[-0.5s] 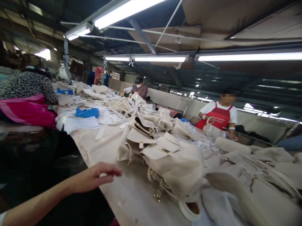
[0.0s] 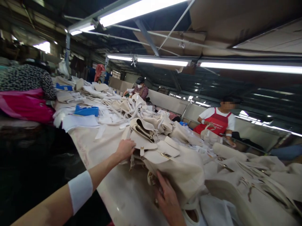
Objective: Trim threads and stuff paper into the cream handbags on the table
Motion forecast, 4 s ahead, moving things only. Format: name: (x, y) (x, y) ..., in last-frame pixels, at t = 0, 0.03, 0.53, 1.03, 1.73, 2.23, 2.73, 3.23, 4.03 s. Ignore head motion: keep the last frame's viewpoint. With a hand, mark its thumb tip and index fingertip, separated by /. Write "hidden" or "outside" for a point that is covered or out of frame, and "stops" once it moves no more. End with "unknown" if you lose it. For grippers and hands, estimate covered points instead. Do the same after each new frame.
cream handbag with flap and gold clasp: (140, 142) (140, 143) (142, 154) (141, 150) (140, 154) (135, 163) (134, 161) (136, 159) (134, 161)
left hand: (134, 149)/(135, 149) (134, 149)/(135, 151) (138, 163)/(139, 164) (140, 163)/(141, 165) (117, 143)/(120, 139) (125, 163)/(129, 155) (122, 162)/(125, 156) (125, 159)/(123, 158) (110, 184)/(101, 190)
right hand: (159, 186)/(157, 174) (162, 181)/(160, 171) (159, 152)/(159, 159) (145, 125)/(145, 126) (154, 159)/(148, 161) (143, 176)/(143, 176) (135, 158)/(137, 154) (135, 159)/(140, 155) (137, 155)/(139, 153)

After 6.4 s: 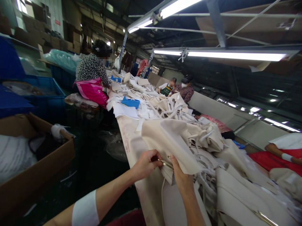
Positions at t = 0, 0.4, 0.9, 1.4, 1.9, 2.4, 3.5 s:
left hand: (162, 165)/(160, 162) (159, 167)/(157, 170) (153, 173)/(147, 177) (152, 169)/(148, 169) (146, 166)/(147, 172) (137, 181)/(136, 184) (137, 166)/(143, 166)
right hand: (170, 155)/(173, 153) (171, 171)/(162, 185) (157, 166)/(157, 166) (153, 165)/(153, 169) (152, 166)/(153, 170) (153, 163)/(154, 169) (149, 167)/(150, 170)

